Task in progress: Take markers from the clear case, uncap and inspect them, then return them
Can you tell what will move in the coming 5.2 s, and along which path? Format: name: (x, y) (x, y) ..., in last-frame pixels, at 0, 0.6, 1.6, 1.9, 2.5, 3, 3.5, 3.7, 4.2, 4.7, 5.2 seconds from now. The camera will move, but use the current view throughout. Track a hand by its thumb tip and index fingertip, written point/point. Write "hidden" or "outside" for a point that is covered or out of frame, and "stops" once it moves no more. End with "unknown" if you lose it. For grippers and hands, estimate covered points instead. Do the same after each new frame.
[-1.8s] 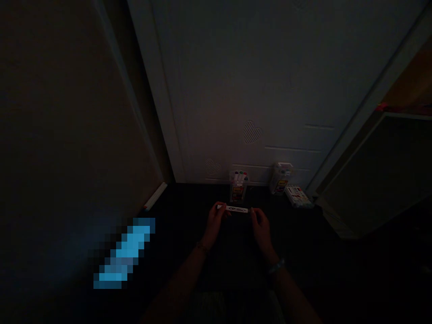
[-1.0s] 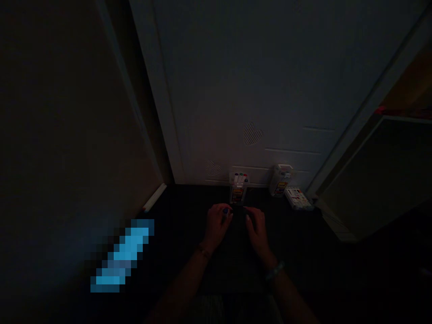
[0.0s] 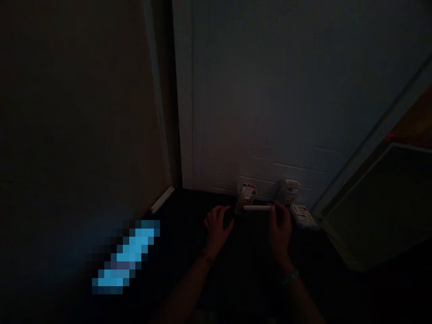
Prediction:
white marker: (259, 208) (251, 190) hidden hidden hidden hidden hidden hidden hidden hidden hidden
white marker: (163, 200) (163, 200) (163, 200) (163, 200) (173, 201) (226, 205) (244, 220) (247, 221) (244, 217) stops
left hand: (232, 221)/(231, 208) (229, 219)/(231, 212) (212, 210)/(211, 202) (186, 206)/(179, 197) (179, 207)/(177, 199) (218, 207)/(222, 205) (236, 219)/(238, 219) (239, 222)/(240, 226) (230, 213)/(233, 217) (226, 211)/(230, 215) (226, 212)/(230, 218)
right hand: (273, 211)/(274, 203) (250, 187)/(251, 183) (263, 216)/(268, 211) (262, 216)/(265, 212) (260, 216)/(262, 212) (259, 215)/(257, 212) (259, 216)/(252, 216) (256, 217)/(254, 215) (261, 218)/(258, 217) stops

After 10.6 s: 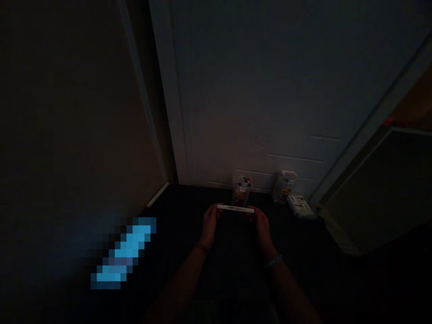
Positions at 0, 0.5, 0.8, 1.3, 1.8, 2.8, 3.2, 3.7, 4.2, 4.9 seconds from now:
white marker: (236, 208) (236, 209) (230, 208) (234, 216) (239, 224) (231, 216) (243, 209) (248, 217) (240, 222) (241, 223)
left hand: (217, 205)/(222, 205) (221, 205)/(224, 205) (222, 205)/(224, 201) (239, 219)/(240, 213) (244, 226)/(243, 223) (230, 212)/(228, 213) (230, 210)/(227, 208) (239, 223)/(241, 216) (237, 224)/(239, 217) (235, 224)/(237, 220)
right hand: (257, 209)/(250, 207) (255, 209)/(249, 207) (243, 217)/(239, 212) (234, 227)/(231, 220) (235, 229)/(230, 221) (234, 225)/(232, 219) (253, 210)/(251, 207) (245, 219)/(245, 215) (238, 225)/(235, 214) (237, 225)/(234, 219)

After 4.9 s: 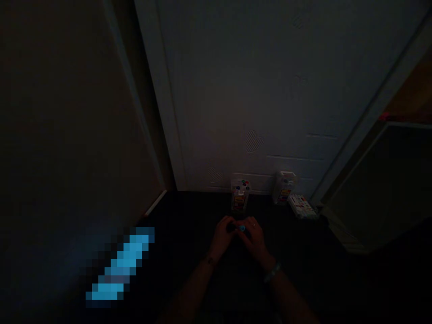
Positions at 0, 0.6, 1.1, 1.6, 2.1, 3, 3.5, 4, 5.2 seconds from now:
white marker: (241, 228) (250, 216) (242, 217) (240, 215) (238, 217) stops
left hand: (236, 229)/(238, 225) (236, 220)/(237, 215) (229, 215)/(231, 217) (225, 212)/(226, 210) (224, 212)/(226, 216) stops
right hand: (238, 231)/(234, 224) (258, 212)/(255, 214) (257, 213)/(255, 212) (254, 214)/(251, 214) (256, 213)/(250, 216) (255, 214)/(251, 219) (255, 214)/(251, 219) (255, 214)/(250, 216) (255, 214)/(249, 216)

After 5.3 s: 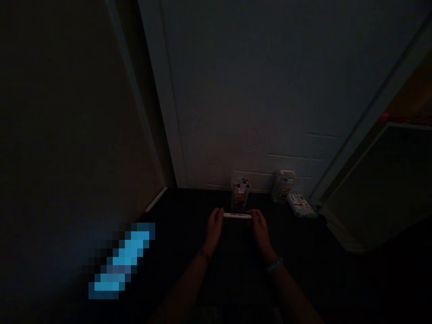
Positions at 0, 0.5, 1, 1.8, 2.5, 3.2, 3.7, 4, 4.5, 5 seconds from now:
white marker: (237, 215) (237, 215) (237, 215) (237, 215) (237, 214) (236, 214) (228, 216) (224, 212) (242, 219) (242, 222)
left hand: (224, 209)/(225, 216) (224, 210)/(225, 215) (225, 210)/(225, 216) (224, 210)/(225, 216) (228, 212)/(226, 213) (228, 211)/(226, 212) (235, 218)/(236, 215) (230, 216)/(232, 217) (242, 226)/(245, 226) (243, 229)/(245, 229)
right hand: (254, 212)/(248, 213) (254, 212)/(248, 214) (254, 212)/(248, 214) (254, 212)/(248, 213) (249, 213)/(247, 211) (246, 216)/(246, 211) (237, 223)/(233, 223) (237, 224)/(234, 217) (256, 213)/(253, 207) (254, 213)/(253, 209)

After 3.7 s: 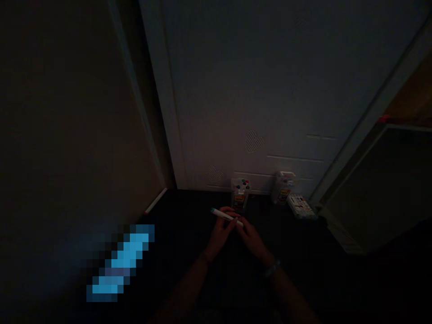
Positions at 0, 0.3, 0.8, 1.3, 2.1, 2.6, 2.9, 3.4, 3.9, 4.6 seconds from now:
white marker: (227, 217) (224, 214) (242, 220) (242, 223) (261, 195) (245, 178) (241, 182) hidden hidden hidden
white marker: (156, 201) (156, 201) (156, 201) (156, 201) (156, 201) (156, 201) (156, 201) (156, 201) (156, 201) (169, 199)
left hand: (235, 219)/(236, 217) (230, 217)/(232, 218) (242, 227)/(245, 228) (243, 230)/(245, 231) (242, 228)/(243, 230) (242, 230)/(244, 232) (242, 231)/(244, 233) (243, 230)/(244, 233) (199, 207)/(198, 208) (170, 204)/(175, 194)
right hand: (237, 225)/(233, 224) (237, 226)/(234, 218) (256, 215)/(253, 208) (254, 214)/(253, 211) (282, 193)/(283, 187) (244, 175)/(244, 170) (238, 182)/(239, 178) (253, 206)/(252, 197) (254, 220)/(252, 215) (248, 222)/(246, 218)

